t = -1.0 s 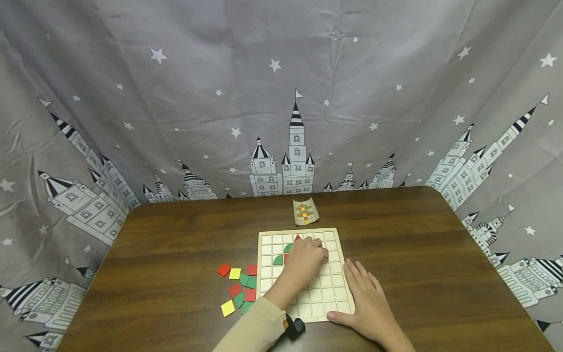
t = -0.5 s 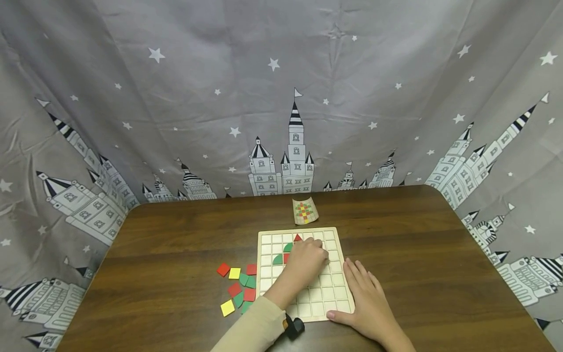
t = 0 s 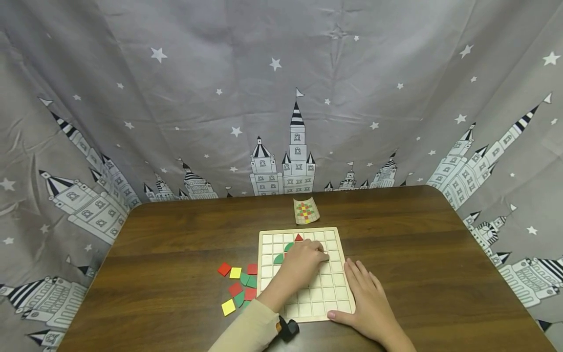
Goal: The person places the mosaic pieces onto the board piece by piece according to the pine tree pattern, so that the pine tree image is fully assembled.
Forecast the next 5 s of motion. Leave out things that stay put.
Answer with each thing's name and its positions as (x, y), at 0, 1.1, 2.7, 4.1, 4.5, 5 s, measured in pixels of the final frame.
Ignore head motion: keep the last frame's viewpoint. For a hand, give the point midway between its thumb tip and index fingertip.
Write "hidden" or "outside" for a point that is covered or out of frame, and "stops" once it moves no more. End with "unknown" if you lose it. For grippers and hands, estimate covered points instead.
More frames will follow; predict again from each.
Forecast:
green quarter-circle tile: (244, 279) (244, 279) (241, 268) (280, 272) (284, 272) (290, 270)
left hand: (316, 260) (227, 268) (234, 268) (270, 273) (276, 273) (281, 272)

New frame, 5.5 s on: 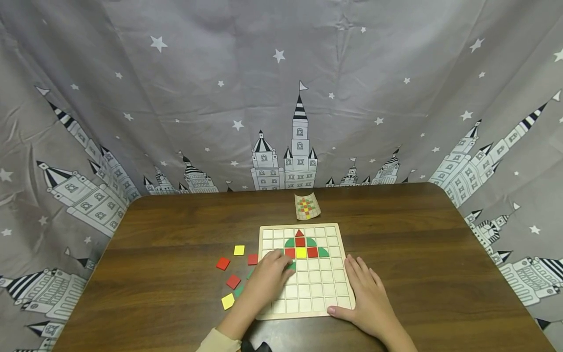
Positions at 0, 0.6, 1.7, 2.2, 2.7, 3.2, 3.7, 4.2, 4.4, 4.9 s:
left hand: (283, 268) (283, 269) (280, 270) (280, 266) (281, 266) (283, 265) (281, 266) (249, 260) stops

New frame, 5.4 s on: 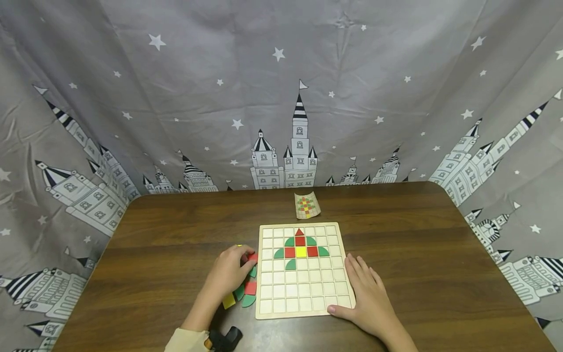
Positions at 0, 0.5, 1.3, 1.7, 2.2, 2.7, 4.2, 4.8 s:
red square tile: (252, 258) (252, 258) (277, 256) (303, 261) stops
left hand: (246, 258) (245, 259) (270, 256) (296, 262) (295, 262) (295, 263) (246, 269) (240, 266)

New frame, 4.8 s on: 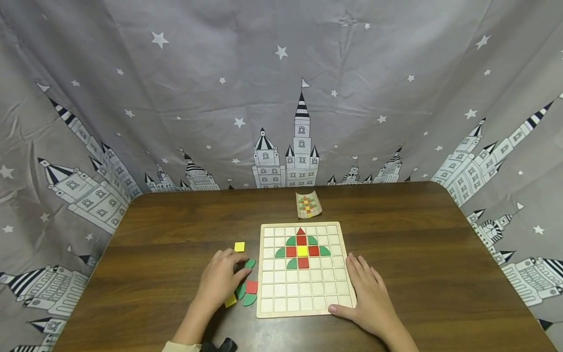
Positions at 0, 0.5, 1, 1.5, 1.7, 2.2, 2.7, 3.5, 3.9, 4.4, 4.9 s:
green quarter-circle tile: (250, 264) (250, 264) (248, 265) (248, 268) (248, 267) (259, 258) (312, 267) (317, 266) stops
left hand: (241, 265) (241, 265) (243, 265) (242, 267) (240, 268) (252, 259) (301, 266) (306, 266) stops

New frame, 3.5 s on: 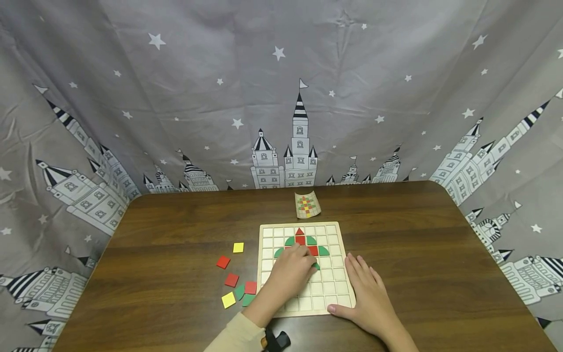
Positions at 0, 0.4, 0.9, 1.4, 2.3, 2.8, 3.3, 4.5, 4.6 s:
green quarter-circle tile: (239, 291) (239, 291) (239, 291) (239, 291) (239, 291) (239, 291) (239, 291) (241, 279) (241, 279)
left hand: (305, 266) (305, 264) (306, 264) (305, 263) (303, 265) (253, 255) (229, 278) (232, 282) (232, 282)

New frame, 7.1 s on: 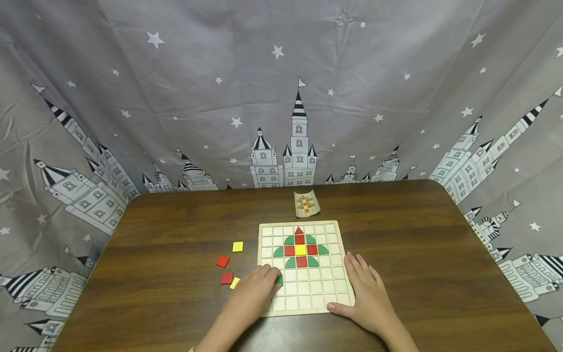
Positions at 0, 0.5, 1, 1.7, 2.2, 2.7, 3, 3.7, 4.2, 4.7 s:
red square tile: (223, 260) (223, 260) (223, 260) (223, 260) (223, 261) (223, 262) (220, 265) (282, 278) (291, 279) (291, 276)
left hand: (269, 282) (270, 278) (271, 276) (259, 270) (215, 262) (215, 261) (213, 264) (274, 278) (283, 279) (281, 277)

